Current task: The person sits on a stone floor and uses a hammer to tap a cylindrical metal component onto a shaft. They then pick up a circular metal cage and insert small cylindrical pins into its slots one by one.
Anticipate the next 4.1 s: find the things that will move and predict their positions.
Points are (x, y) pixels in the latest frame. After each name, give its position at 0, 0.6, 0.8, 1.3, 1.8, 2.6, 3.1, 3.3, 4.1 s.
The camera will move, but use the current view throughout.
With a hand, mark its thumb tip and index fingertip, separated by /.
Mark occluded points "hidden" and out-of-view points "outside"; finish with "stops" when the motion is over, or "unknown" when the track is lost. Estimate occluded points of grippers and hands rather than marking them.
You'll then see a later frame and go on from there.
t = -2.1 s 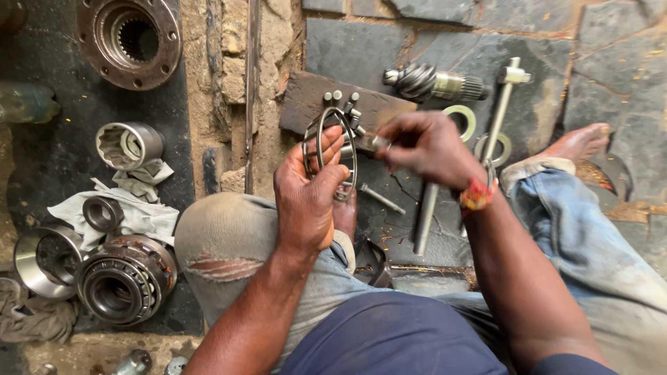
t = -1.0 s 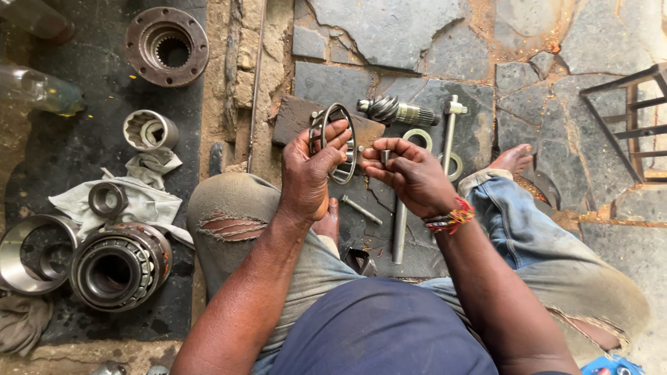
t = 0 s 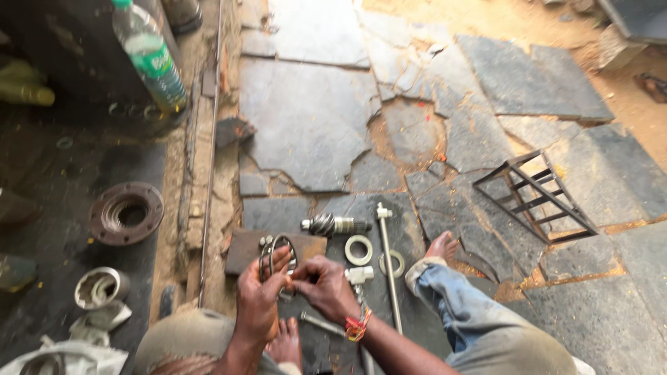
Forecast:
circular metal bearing cage: (278, 267) (279, 268) (273, 271) (266, 272) (259, 273) (261, 263) (272, 273) (240, 274) (200, 262)
steel inner bearing race ring: (359, 250) (359, 250) (359, 250) (359, 250) (356, 252) (358, 244) (326, 256) (320, 259) (245, 258)
left hand: (284, 275)/(283, 252) (282, 273)/(280, 255) (277, 274)/(275, 257) (270, 268)/(266, 259) (262, 282)/(254, 270) (267, 273)/(258, 252) (278, 278)/(269, 260) (243, 280)/(232, 261) (209, 273)/(195, 249)
right hand: (290, 284)/(296, 279) (288, 279)/(295, 271) (286, 277)/(288, 275) (341, 267)/(341, 246) (357, 269)/(363, 252) (358, 244)/(360, 239) (318, 255)/(313, 251) (316, 258)/(314, 250) (269, 229)/(258, 223)

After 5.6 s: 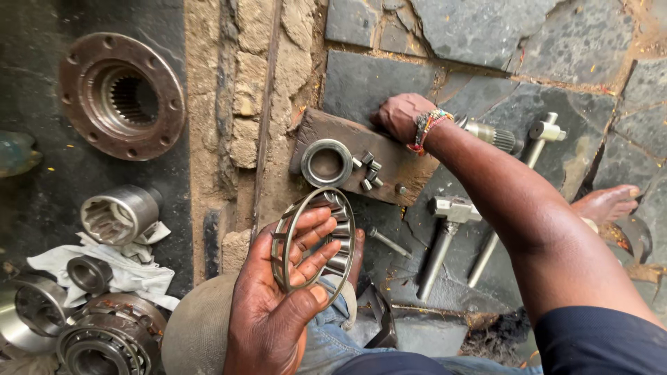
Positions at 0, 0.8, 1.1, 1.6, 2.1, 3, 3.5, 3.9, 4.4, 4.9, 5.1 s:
circular metal bearing cage: (314, 248) (308, 275) (320, 298) (347, 303) (360, 300) (364, 322) (364, 320) (365, 316) (367, 300) (360, 291) (350, 282)
small steel roller pins (second bunch): hidden hidden (448, 291) (451, 327) (421, 284) hidden hidden hidden (414, 320) (356, 332) hidden
left hand: (319, 285)/(307, 215) (307, 303)/(302, 244) (318, 320)/(315, 262) (352, 324)/(354, 276) (369, 320)/(376, 274) (365, 338)/(384, 302) (370, 330)/(380, 303) (368, 327)/(382, 296) (359, 320)/(379, 274) (356, 314)/(370, 269) (348, 305)/(356, 260)
right hand: (388, 121)/(384, 122) (341, 349)/(312, 336) (416, 288)/(420, 264) (475, 328)/(439, 320) (427, 281)/(430, 266) (390, 327)/(397, 308) (386, 316)/(396, 301) (401, 272)/(410, 252) (420, 330)/(410, 310) (363, 340)/(368, 330) (353, 367)/(351, 363)

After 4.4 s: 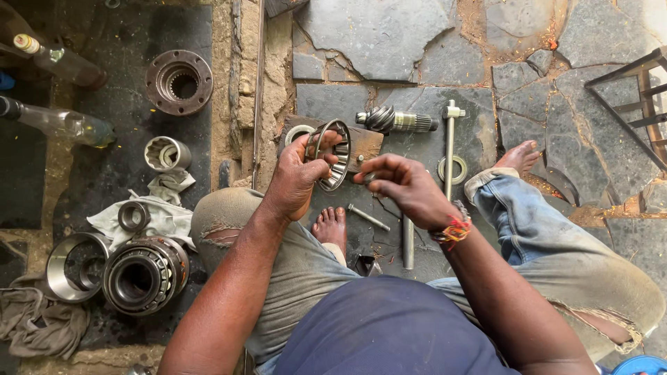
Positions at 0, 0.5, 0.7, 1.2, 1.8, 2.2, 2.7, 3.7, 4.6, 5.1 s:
circular metal bearing cage: (329, 155) (323, 146) (317, 145) (305, 140) (305, 130) (304, 124) (308, 136) (305, 138) (299, 115) (302, 119)
small steel roller pins (second bunch): (368, 178) (325, 173) hidden hidden hidden hidden hidden hidden hidden hidden
small steel roller pin: (361, 158) (361, 158) (361, 158) (361, 158) (360, 153) (353, 164) (339, 186) hidden hidden hidden
left hand: (326, 167)/(334, 137) (323, 162)/(327, 132) (318, 160)/(318, 130) (307, 156)/(304, 121) (306, 151)/(304, 114) (306, 138)/(302, 107) (310, 147)/(308, 116) (308, 145)/(303, 120) (309, 129)/(299, 99) (310, 134)/(302, 104)
right hand: (374, 184)/(364, 172) (331, 179)/(332, 169) (324, 189)/(319, 172) (387, 145)/(383, 140) (364, 152)/(360, 150) (328, 216)/(320, 211) (348, 190)/(332, 176) (300, 176)/(305, 162) (335, 155)/(329, 145) (343, 161)/(334, 152)

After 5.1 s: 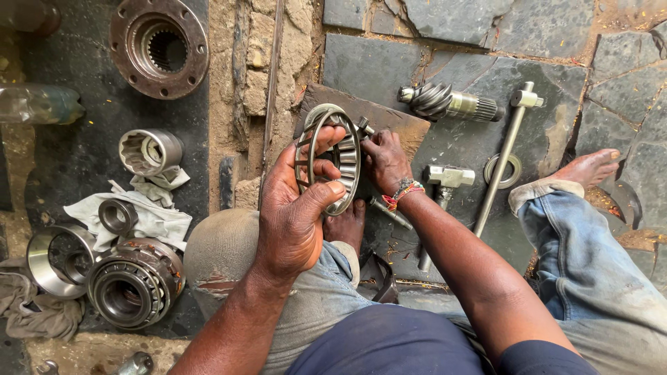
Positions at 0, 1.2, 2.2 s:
circular metal bearing cage: (329, 160) (337, 166) (336, 182)
small steel roller pins (third bunch): (371, 135) (412, 174) (347, 208)
left hand: (338, 188)/(332, 134) (349, 183)/(342, 137) (345, 192)/(343, 153)
right hand: (372, 158)/(362, 146) (418, 168)/(404, 154) (348, 208)/(338, 203)

